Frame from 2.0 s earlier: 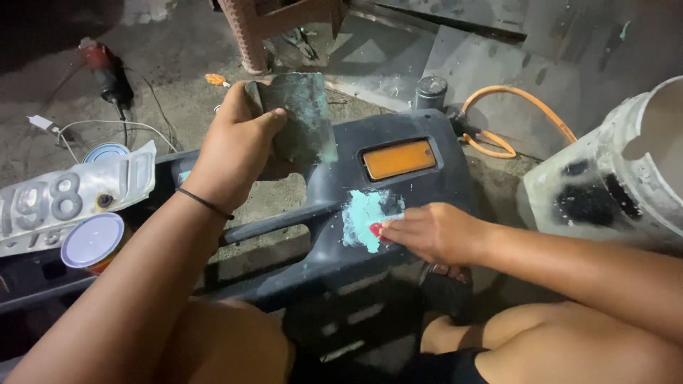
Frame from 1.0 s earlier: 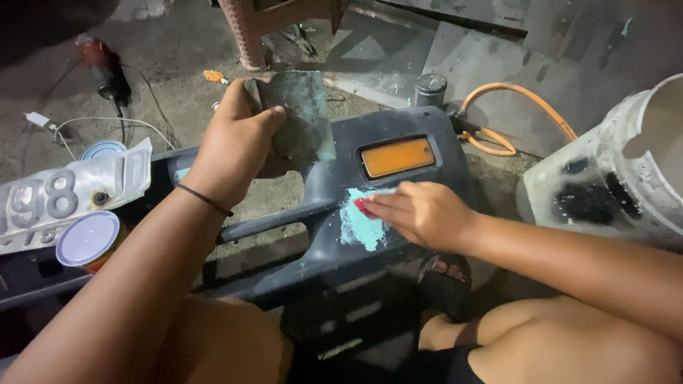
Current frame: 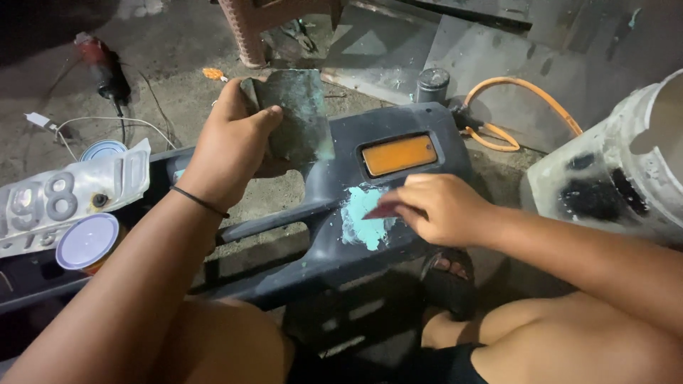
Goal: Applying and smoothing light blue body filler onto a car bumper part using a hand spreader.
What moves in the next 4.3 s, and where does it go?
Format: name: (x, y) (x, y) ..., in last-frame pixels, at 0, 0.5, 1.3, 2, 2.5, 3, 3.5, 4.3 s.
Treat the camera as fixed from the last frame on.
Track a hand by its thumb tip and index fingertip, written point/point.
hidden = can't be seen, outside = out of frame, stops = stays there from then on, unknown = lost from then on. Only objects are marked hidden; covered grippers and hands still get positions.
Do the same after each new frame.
gray metal scraper plate: (292, 114) (293, 114) (292, 116) (281, 97) (295, 85) (330, 136) (350, 150) (307, 125)
red plastic spreader: (384, 210) (377, 236) (361, 198) (369, 78) (379, 116) (440, 93) (408, 126) (406, 92)
left hand: (282, 108)/(274, 84) (278, 105)/(275, 93) (275, 107)/(274, 93) (263, 101)/(254, 88) (272, 97)/(260, 83) (315, 131)/(314, 105) (330, 139)/(337, 124) (290, 117)/(290, 95)
right hand: (397, 209)/(390, 207) (384, 230)/(368, 228) (390, 194)/(353, 181) (385, 93)/(389, 50) (387, 134)/(383, 109) (457, 71)/(457, 25) (410, 103)/(405, 61) (421, 82)/(412, 69)

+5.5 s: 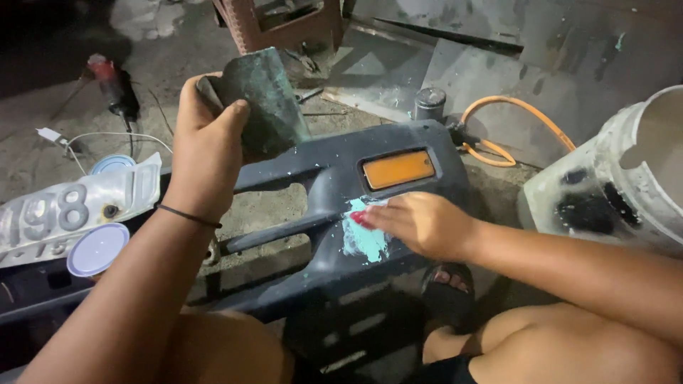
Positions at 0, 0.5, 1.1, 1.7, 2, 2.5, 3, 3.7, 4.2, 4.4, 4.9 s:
gray metal scraper plate: (258, 99) (265, 100) (272, 101) (275, 103) (274, 104) (276, 101) (278, 105) (281, 105) (289, 125) (280, 128) (280, 114)
red plastic spreader: (369, 214) (375, 214) (393, 228) (365, 221) (384, 228) (388, 250) (363, 201) (373, 258) (387, 137) (362, 117) (343, 117)
left hand: (244, 102)/(231, 78) (247, 103)/(237, 86) (254, 104)/(245, 88) (257, 108)/(250, 89) (256, 107)/(248, 90) (258, 104)/(248, 86) (260, 106)/(250, 83) (262, 106)/(255, 90) (272, 123)/(262, 106) (263, 127)/(256, 115) (257, 125)/(250, 112)
right hand: (384, 225)/(367, 219) (396, 214)/(362, 212) (397, 252)/(377, 244) (387, 225)/(364, 223) (382, 249)/(367, 241) (409, 250)/(381, 249) (386, 209)/(363, 202) (407, 264)/(382, 259) (398, 138)/(402, 110) (377, 129)/(373, 102) (353, 132)/(346, 111)

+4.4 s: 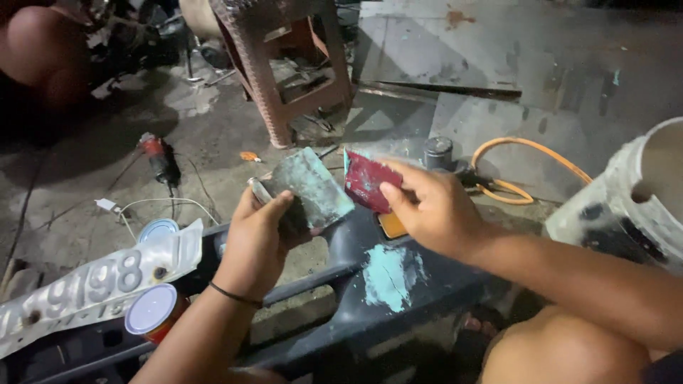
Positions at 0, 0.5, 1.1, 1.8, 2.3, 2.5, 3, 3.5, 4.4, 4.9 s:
gray metal scraper plate: (304, 192) (304, 180) (305, 177) (317, 206) (317, 198) (320, 198) (323, 191) (313, 181) (310, 175) (303, 169)
red plastic spreader: (372, 180) (356, 181) (372, 194) (391, 237) (397, 254) (403, 272) (403, 270) (379, 177) (370, 171) (369, 178)
left hand: (290, 193)/(283, 183) (284, 191)/(278, 179) (285, 190)/(280, 177) (311, 202)/(311, 179) (306, 197)/(306, 172) (310, 199)/(311, 173) (315, 192)/(311, 167) (294, 188)/(294, 180) (294, 186)/(296, 179) (284, 181)/(285, 176)
right hand: (386, 189)/(381, 167) (366, 193)/(358, 176) (379, 206)/(369, 188) (403, 246)/(386, 236) (392, 277)/(381, 269) (396, 293)/(386, 287) (413, 280)/(392, 268) (392, 184)/(385, 162) (383, 183)/(381, 160) (383, 191)/(377, 169)

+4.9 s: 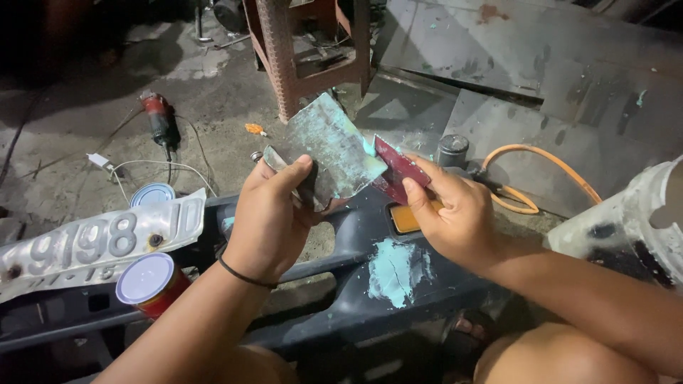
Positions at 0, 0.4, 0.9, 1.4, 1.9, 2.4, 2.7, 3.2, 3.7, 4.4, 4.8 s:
gray metal scraper plate: (328, 150) (320, 145) (317, 142) (361, 206) (376, 185) (372, 169) (369, 165) (366, 166) (364, 162) (368, 201) (361, 203)
red plastic spreader: (398, 170) (394, 173) (372, 191) (441, 202) (454, 189) (450, 187) (452, 190) (449, 190) (449, 191) (422, 199) (411, 214)
left hand: (307, 162)/(307, 156) (304, 156)/(301, 155) (303, 148)/(300, 137) (351, 197)/(353, 173) (361, 184)/(352, 162) (355, 176)/(342, 152) (350, 174)/(331, 151) (346, 175)/(329, 152) (344, 174)/(329, 151) (353, 194)/(350, 174) (350, 194)/(344, 177)
right hand: (411, 186)/(409, 161) (406, 187)/(404, 162) (394, 200)/(379, 193) (450, 188)/(440, 152) (466, 199)/(486, 188) (459, 208)/(478, 202) (458, 209)/(474, 204) (455, 208)/(466, 208) (459, 206)/(467, 207) (445, 196)/(428, 187) (436, 210)/(418, 207)

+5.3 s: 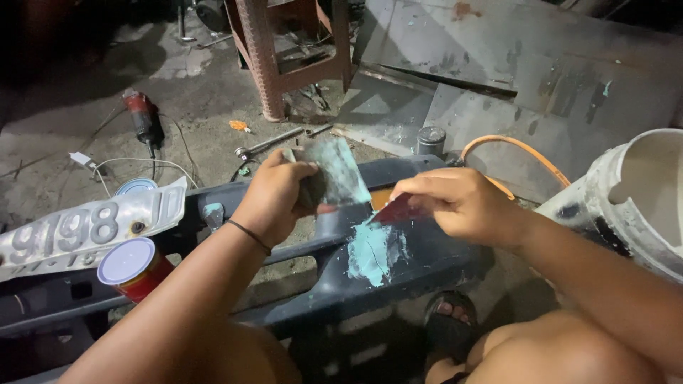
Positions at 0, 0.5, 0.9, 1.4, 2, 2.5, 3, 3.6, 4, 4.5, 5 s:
gray metal scraper plate: (329, 173) (343, 151) (335, 145) (331, 140) (329, 144) (342, 177) (322, 149) (335, 148) (339, 144) (343, 147) (337, 177)
red plastic spreader: (399, 208) (414, 152) (407, 162) (405, 158) (420, 170) (389, 183) (408, 192) (400, 164) (401, 161) (437, 153) (388, 190)
left hand: (318, 166)/(313, 155) (326, 153)/(316, 136) (317, 150)/(303, 131) (313, 147)/(298, 127) (310, 146)/(297, 117) (326, 168)/(326, 151) (307, 149)/(294, 129) (317, 152)/(307, 132) (320, 150)/(311, 130) (324, 152)/(314, 127) (326, 167)/(319, 147)
right hand: (404, 199)/(385, 191) (430, 164)/(436, 147) (420, 173)/(410, 154) (425, 176)/(410, 158) (431, 165)/(425, 146) (427, 173)/(390, 176) (423, 182)/(408, 170) (415, 184)/(416, 182) (420, 184)/(422, 181) (452, 143)/(451, 117) (406, 185)/(396, 186)

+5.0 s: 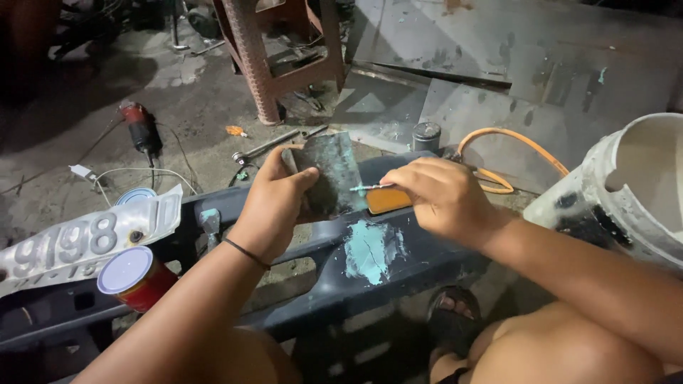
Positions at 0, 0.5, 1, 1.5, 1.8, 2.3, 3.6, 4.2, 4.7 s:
gray metal scraper plate: (327, 176) (315, 151) (337, 186) (301, 171) (300, 175) (309, 172) stops
red plastic spreader: (376, 187) (407, 181) (406, 184) (388, 226) (371, 242) (390, 250) (371, 249) (372, 231) (385, 264)
left hand: (314, 167)/(307, 147) (297, 151)/(290, 128) (325, 178)/(324, 157) (296, 172)/(293, 144) (290, 172)/(286, 144) (298, 171)/(300, 146) stops
right hand: (393, 181)/(383, 182) (415, 166)/(403, 156) (410, 168)/(403, 150) (385, 217)/(377, 204) (382, 251)/(367, 244) (402, 259)/(392, 261) (380, 255)/(376, 254) (390, 239)/(372, 232) (397, 269)/(382, 266)

